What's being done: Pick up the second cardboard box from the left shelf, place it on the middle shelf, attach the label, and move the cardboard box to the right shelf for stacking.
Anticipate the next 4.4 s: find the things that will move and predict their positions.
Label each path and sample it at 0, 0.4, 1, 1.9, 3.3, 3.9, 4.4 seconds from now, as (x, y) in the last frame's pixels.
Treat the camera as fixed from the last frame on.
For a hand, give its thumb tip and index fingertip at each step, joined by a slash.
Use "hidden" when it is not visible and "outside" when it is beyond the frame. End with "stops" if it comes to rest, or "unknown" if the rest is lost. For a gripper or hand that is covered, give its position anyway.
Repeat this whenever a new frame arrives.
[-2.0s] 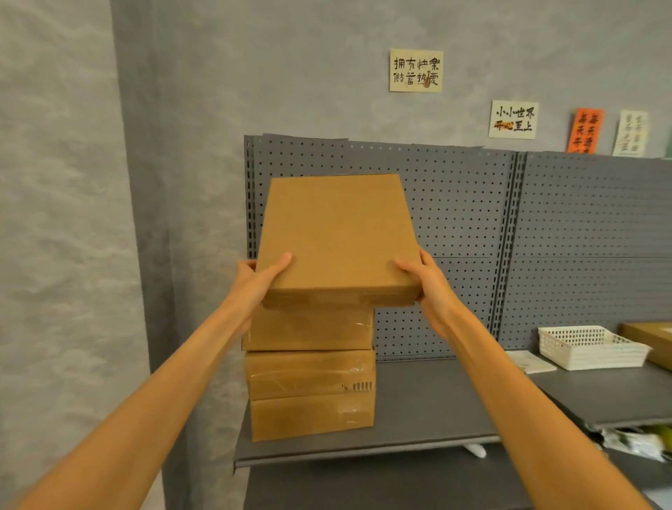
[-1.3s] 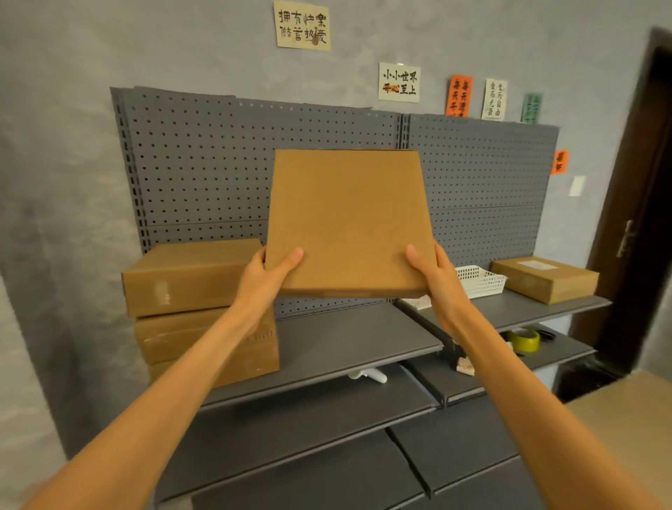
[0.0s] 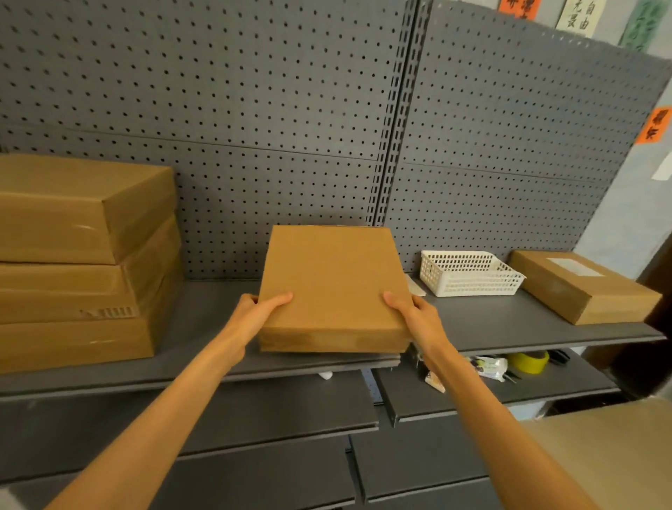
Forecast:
white printed shipping label: (415, 286) (415, 286) (415, 286) (415, 286) (406, 251) (373, 233) (364, 239)
left hand: (291, 290)/(267, 298) (292, 283)/(265, 293) (292, 285)/(262, 294) (363, 268)/(357, 260) (361, 262)/(360, 257) (354, 263)/(359, 262) (345, 265)/(351, 264)
right hand: (384, 292)/(395, 291) (371, 284)/(380, 289) (366, 288)/(375, 294) (415, 285)/(422, 287) (427, 260)/(421, 269) (394, 246)/(389, 254) (385, 252)/(380, 258)

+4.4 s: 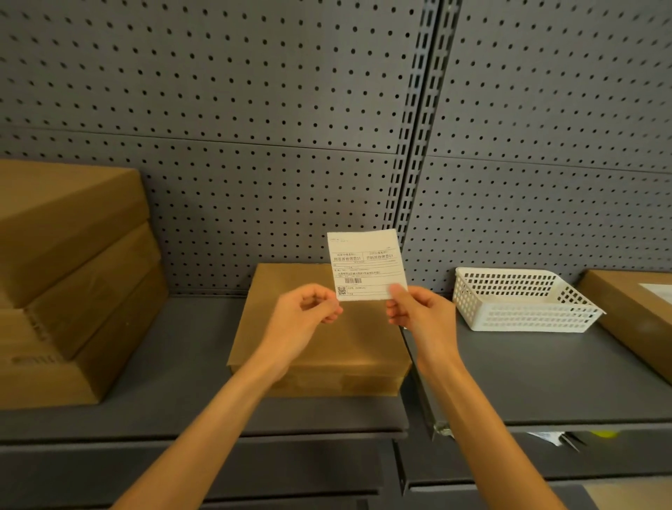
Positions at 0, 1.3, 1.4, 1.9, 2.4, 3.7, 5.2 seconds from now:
white printed shipping label: (366, 265) (325, 292) (325, 291) (349, 301) (383, 287) (457, 301) (552, 344)
glossy label backing paper: hidden hidden hidden hidden (353, 285) (346, 290) (489, 291)
left hand: (334, 304)/(342, 303) (335, 314)/(339, 314) (337, 314)/(340, 316) (337, 303)/(343, 309) (329, 291)/(336, 295) (312, 291)/(314, 296) (486, 289)/(487, 289)
right hand: (392, 286)/(386, 294) (336, 309)/(331, 306) (337, 309)/(332, 306) (357, 301)/(356, 305) (412, 293)/(410, 296) (501, 316)/(499, 316) (589, 355)/(588, 359)

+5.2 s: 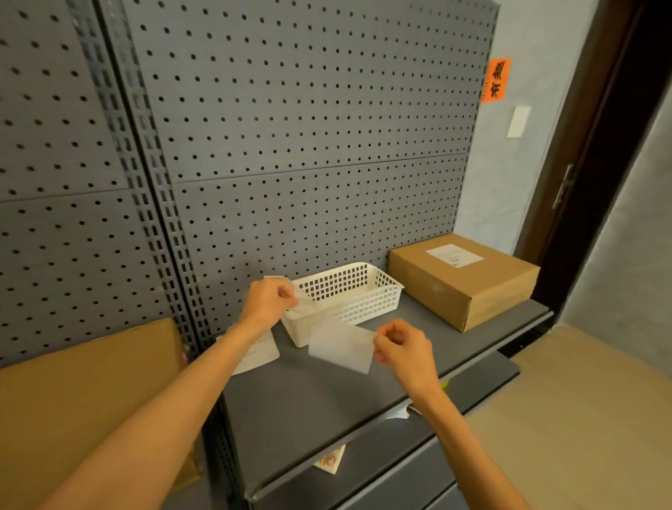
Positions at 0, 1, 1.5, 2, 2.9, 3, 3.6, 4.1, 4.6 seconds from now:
white printed shipping label: (342, 345) (300, 317) (175, 368) (84, 344) (43, 373) (41, 379) (60, 390) stops
left hand: (294, 302)/(294, 302) (271, 287)/(276, 290) (175, 301)/(171, 323) (44, 313)/(66, 322) (2, 367)/outside (3, 371)/outside (31, 389)/(22, 386) (45, 420)/(24, 388) (42, 419)/(14, 390)
right hand: (379, 340)/(376, 345) (337, 315)/(333, 317) (201, 336)/(195, 341) (135, 350)/(141, 346) (103, 346)/(106, 358) (100, 352)/(100, 365) (112, 364)/(113, 382) (108, 367)/(110, 380) (89, 384)/(111, 375)

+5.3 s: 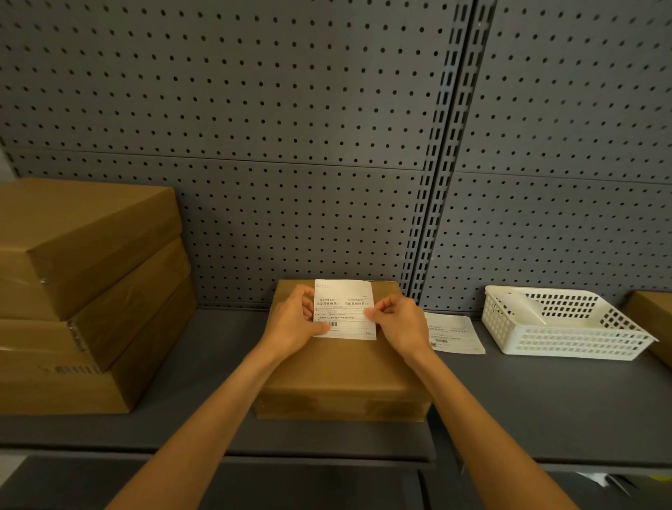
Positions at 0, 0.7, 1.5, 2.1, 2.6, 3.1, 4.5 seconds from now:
left hand: (330, 326)/(319, 298) (329, 321)/(335, 294) (334, 340)/(343, 316) (332, 340)/(336, 313) (342, 310)/(345, 289) (322, 309)/(322, 288) (322, 310)/(323, 288)
right hand: (365, 307)/(373, 312) (344, 329)/(338, 305) (363, 330)/(368, 305) (355, 313)/(360, 292) (356, 312)/(362, 291) (356, 312)/(363, 291) (366, 319)/(368, 295)

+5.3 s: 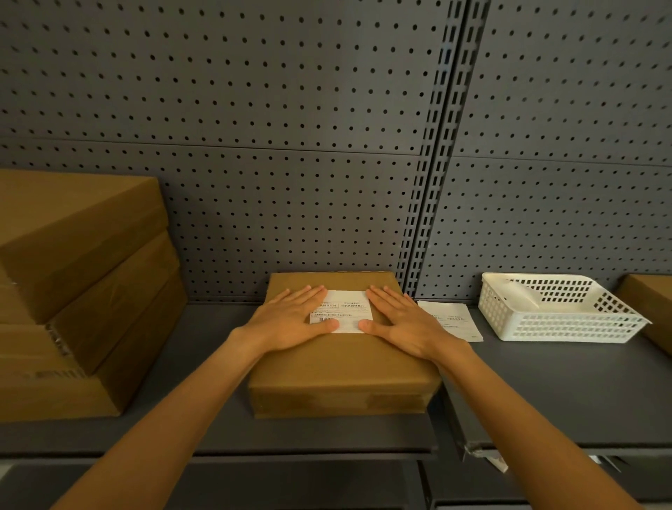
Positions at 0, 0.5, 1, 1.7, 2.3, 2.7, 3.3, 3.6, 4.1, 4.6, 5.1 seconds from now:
brown cardboard box: (340, 341) (340, 341) (340, 341) (342, 337) (575, 311) outside outside outside outside outside outside
white printed shipping label: (341, 311) (341, 311) (341, 311) (346, 311) (626, 295) outside hidden outside outside outside outside
left hand: (338, 324)/(328, 285) (318, 324)/(313, 285) (307, 322)/(272, 286) (286, 339)/(282, 332) (511, 329)/(475, 287) outside outside outside outside outside outside
right hand: (359, 322)/(366, 287) (361, 320)/(368, 286) (375, 315)/(398, 284) (403, 353)/(406, 344) outside unknown

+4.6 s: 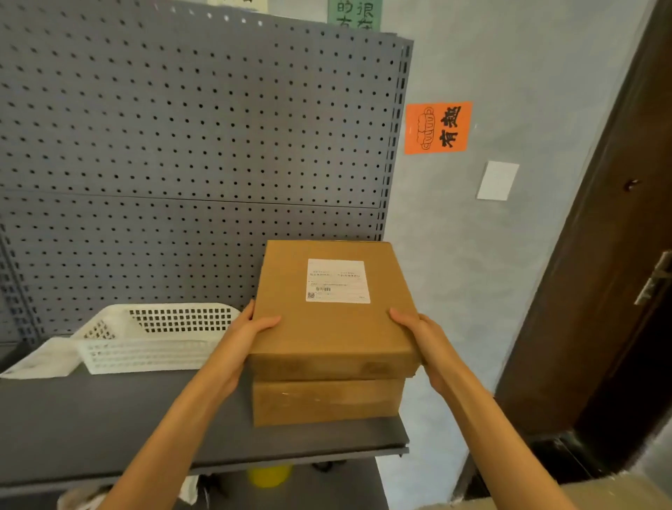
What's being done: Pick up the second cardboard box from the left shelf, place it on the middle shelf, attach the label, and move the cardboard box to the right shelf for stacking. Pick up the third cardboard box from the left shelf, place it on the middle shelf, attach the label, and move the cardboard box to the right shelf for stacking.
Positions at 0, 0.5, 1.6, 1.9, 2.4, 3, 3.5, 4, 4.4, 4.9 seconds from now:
brown cardboard box: (333, 307) (331, 321) (325, 311) (325, 311) (325, 311) hidden hidden hidden hidden hidden
white printed shipping label: (337, 281) (336, 290) (325, 295) (325, 295) hidden hidden hidden hidden hidden hidden
left hand: (281, 314)/(274, 295) (287, 310)/(284, 312) (184, 305)/(170, 283) outside unknown
right hand: (389, 309)/(395, 312) (386, 305)/(389, 315) (322, 294)/(331, 261) (186, 338)/(198, 285) outside unknown

